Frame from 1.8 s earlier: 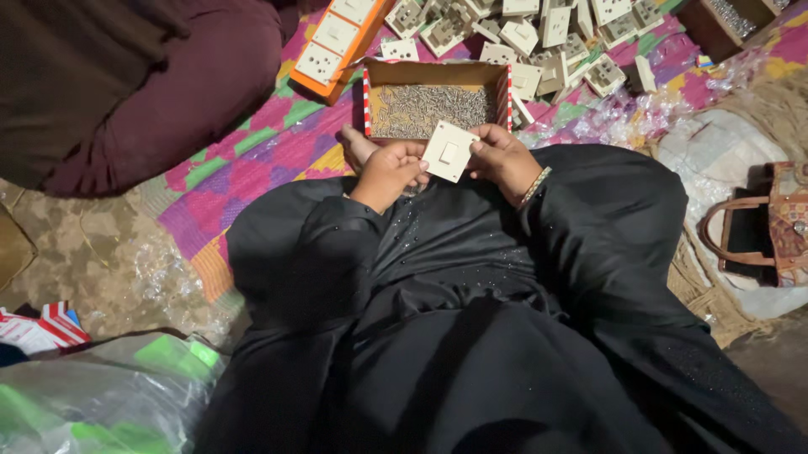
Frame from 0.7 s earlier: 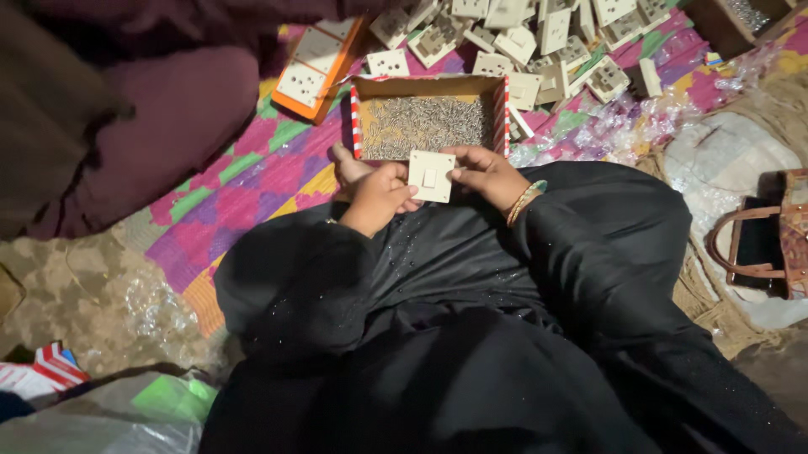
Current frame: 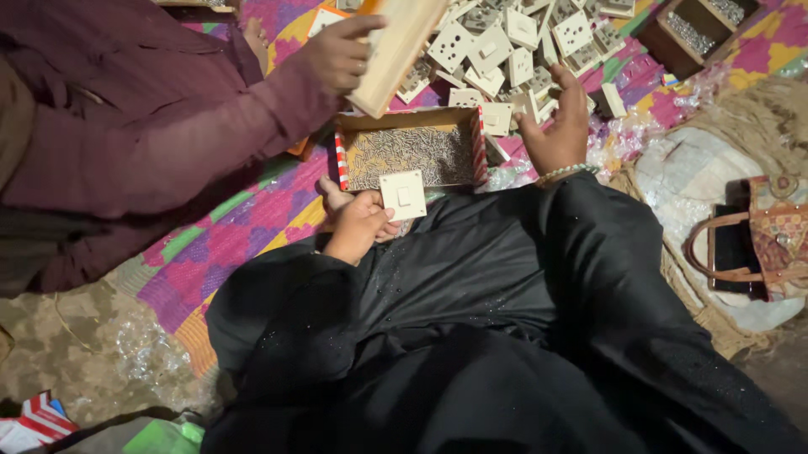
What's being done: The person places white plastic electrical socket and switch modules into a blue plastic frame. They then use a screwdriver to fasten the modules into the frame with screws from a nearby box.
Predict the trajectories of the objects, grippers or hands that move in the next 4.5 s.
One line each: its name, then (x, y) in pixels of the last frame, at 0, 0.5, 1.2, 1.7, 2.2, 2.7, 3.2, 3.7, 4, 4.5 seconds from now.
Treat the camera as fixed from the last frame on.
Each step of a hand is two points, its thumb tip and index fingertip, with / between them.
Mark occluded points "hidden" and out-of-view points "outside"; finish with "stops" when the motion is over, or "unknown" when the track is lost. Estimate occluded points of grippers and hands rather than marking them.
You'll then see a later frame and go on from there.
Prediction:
white switch module: (403, 195) (425, 217) (389, 192) (431, 212) (434, 211) (476, 181) (484, 195) (513, 160) (532, 154) (663, 187)
blue plastic frame: hidden hidden (191, 91) (191, 91) (208, 131) (308, 194) (391, 212) (433, 181) (443, 180) (537, 205)
long wooden box base: (398, 48) (398, 48) (398, 48) (398, 48) (398, 48) (398, 48) (398, 48) (415, 63) (424, 71) (440, 85)
left hand: (390, 210)/(392, 205) (413, 228)/(412, 224) (378, 207)/(380, 203) (255, 190)/(214, 162) (241, 168)/(184, 79) (338, 224)/(319, 144) (396, 237)/(358, 170) (348, 206)/(354, 200) (343, 187)/(351, 193) (376, 92)/(359, 75)
right hand: (521, 116)/(556, 70) (429, 114)/(440, 59) (389, 186)/(383, 179) (433, 206)/(426, 202) (438, 207)/(432, 200) (485, 172)/(462, 161) (494, 180)/(478, 170) (521, 150)/(512, 141) (543, 145)/(533, 145) (690, 182)/(653, 178)

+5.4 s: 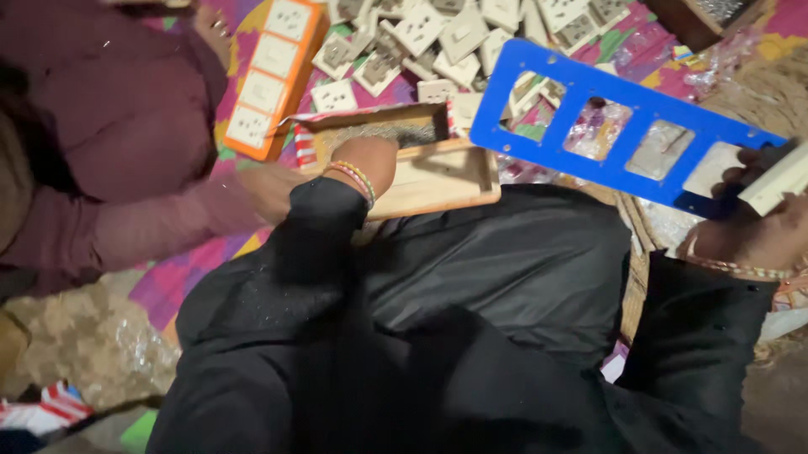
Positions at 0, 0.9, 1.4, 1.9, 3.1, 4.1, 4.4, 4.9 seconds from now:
white switch module: (780, 179) (456, 130) (469, 121) (503, 97) (529, 108) (521, 111) (530, 106) (383, 172)
blue plastic frame: (629, 136) (378, 192) (382, 193) (408, 184) (407, 167) (413, 160) stops
long wooden box base: (404, 180) (368, 226) (383, 210) (400, 181) (388, 176) (398, 169) stops
left hand: (384, 157)/(386, 160) (291, 219)/(306, 206) (307, 211)/(316, 207) (340, 211)/(329, 213) (378, 217)/(359, 159) (349, 180)/(343, 179) (351, 179)/(339, 168) (349, 182)/(344, 169)
right hand: outside/(775, 152) (452, 116)/(450, 120) (472, 108)/(475, 109) (519, 84)/(507, 93) (544, 99)/(535, 104) (535, 98)/(529, 106) (539, 90)/(535, 93) (377, 159)/(382, 159)

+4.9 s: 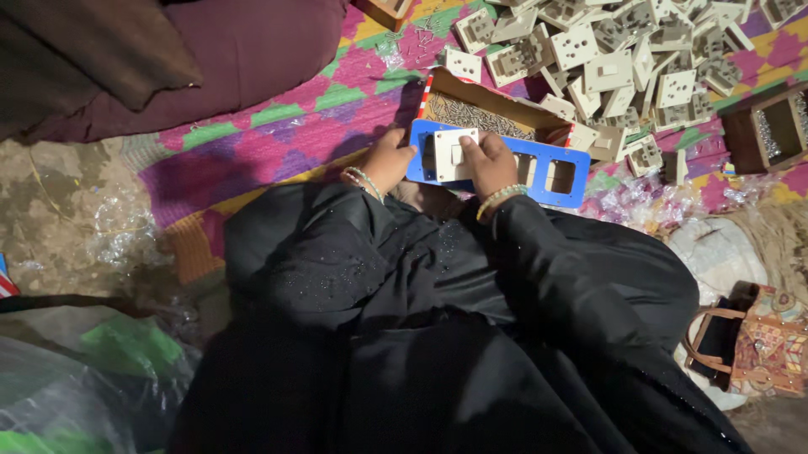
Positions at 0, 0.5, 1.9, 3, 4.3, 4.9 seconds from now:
white switch module: (609, 71) (609, 71) (609, 71) (629, 121) (592, 188) (579, 184)
right hand: (465, 139)/(464, 142) (448, 160)/(468, 128) (641, 98)/(641, 99) (658, 130)/(660, 123) (618, 183)/(616, 177) (595, 176)/(599, 163)

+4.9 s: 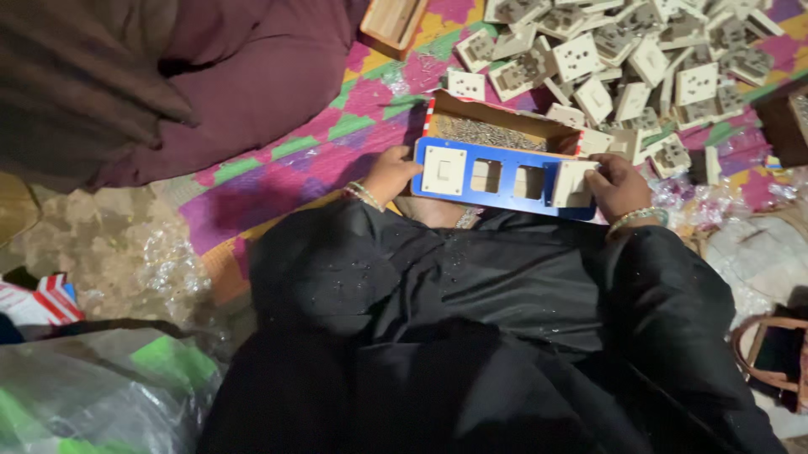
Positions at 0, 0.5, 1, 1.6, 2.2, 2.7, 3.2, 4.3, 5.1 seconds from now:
white switch module: (443, 170) (443, 170) (445, 171) (444, 172) (443, 170) (441, 172) (445, 171) (460, 173) (461, 173)
long wooden box base: (506, 179) (514, 180) (522, 181) (520, 181) hidden hidden (494, 183) stops
white switch module: (576, 184) (575, 183) (575, 183) (575, 183) (575, 183) (575, 183) (575, 183) (555, 183) (510, 180)
left hand: (421, 167)/(423, 159) (419, 168)/(422, 159) (422, 168)/(416, 153) (420, 169)/(418, 155) (419, 193)/(428, 132) (424, 206)/(427, 133) (439, 200)/(457, 148) (463, 199)/(486, 153) (462, 198)/(488, 154)
right hand: (589, 175)/(593, 162) (475, 198)/(480, 150) (452, 196)/(444, 152) (450, 196)/(448, 156) (446, 197)/(448, 140) (444, 196)/(446, 141) (488, 243)/(485, 191) (553, 206)/(567, 151) (510, 211)/(520, 156)

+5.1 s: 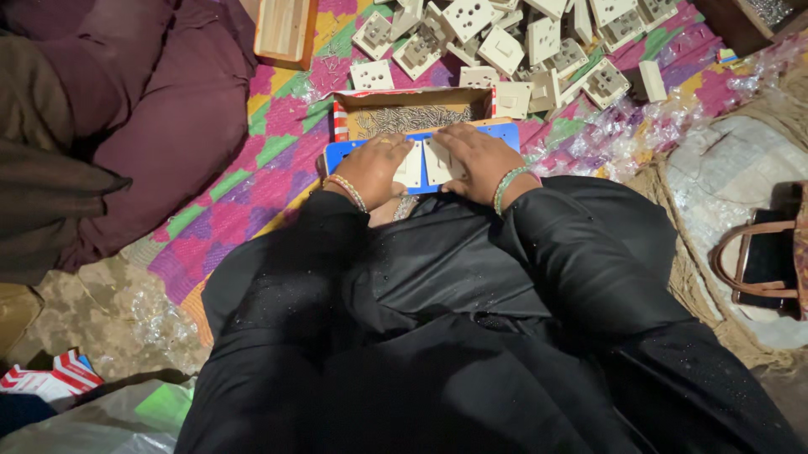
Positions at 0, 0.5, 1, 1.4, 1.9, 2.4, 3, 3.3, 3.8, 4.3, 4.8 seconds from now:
white switch module: (403, 165) (404, 165) hidden hidden hidden hidden (401, 184) stops
white socket module: (465, 15) (465, 15) (465, 15) (465, 15) (478, 23) (489, 26) (324, 162) (358, 176) (360, 187) stops
white socket module: (543, 39) (543, 39) (543, 39) (543, 39) (552, 49) (551, 51) (536, 108) (526, 157) (532, 178) (516, 181) (493, 167)
left hand: (400, 192)/(410, 142) (399, 193)/(406, 142) (444, 199)/(445, 144) (459, 163)/(453, 125) (474, 42)/(446, 42) (481, 33)/(463, 19) (302, 175)/(307, 174) (345, 195)/(349, 189) (371, 209)/(357, 174) (425, 228)/(404, 187) (470, 168)/(471, 156)
right hand: (448, 192)/(438, 136) (444, 189)/(443, 122) (479, 188)/(483, 115) (503, 125)/(517, 83) (541, 74)/(568, 63) (534, 76)/(579, 28) (546, 108)/(546, 66) (546, 145)/(526, 128) (553, 156)/(529, 160) (537, 154)/(518, 157) (505, 175)/(506, 161)

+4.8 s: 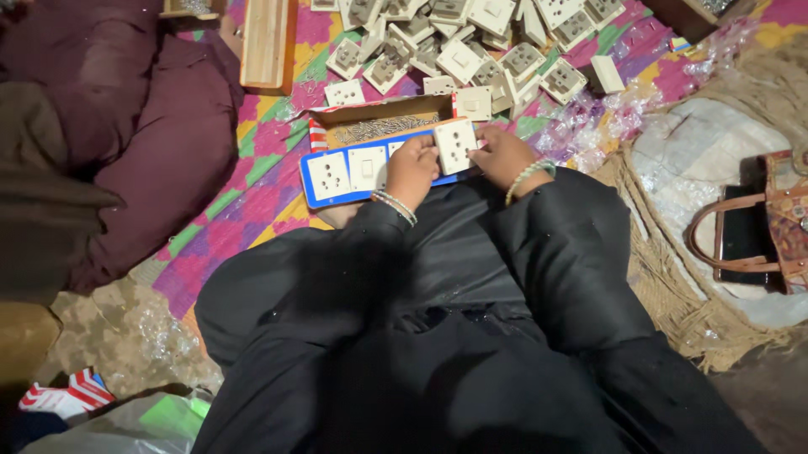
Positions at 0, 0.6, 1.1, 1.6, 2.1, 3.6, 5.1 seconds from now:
blue plastic frame: (389, 165) (389, 165) (389, 165) (389, 165) (389, 165) (394, 166) (428, 155)
left hand: (437, 149)/(439, 140) (443, 157)/(424, 141) (454, 177)/(446, 124) (444, 183)/(441, 125) (446, 181)/(441, 126) (338, 210)/(308, 148) (335, 135)/(331, 137)
right hand: (470, 153)/(472, 142) (465, 162)/(472, 142) (466, 167)/(467, 127) (477, 146)/(475, 130) (474, 151)/(475, 137) (449, 198)/(427, 125) (412, 199)/(377, 140)

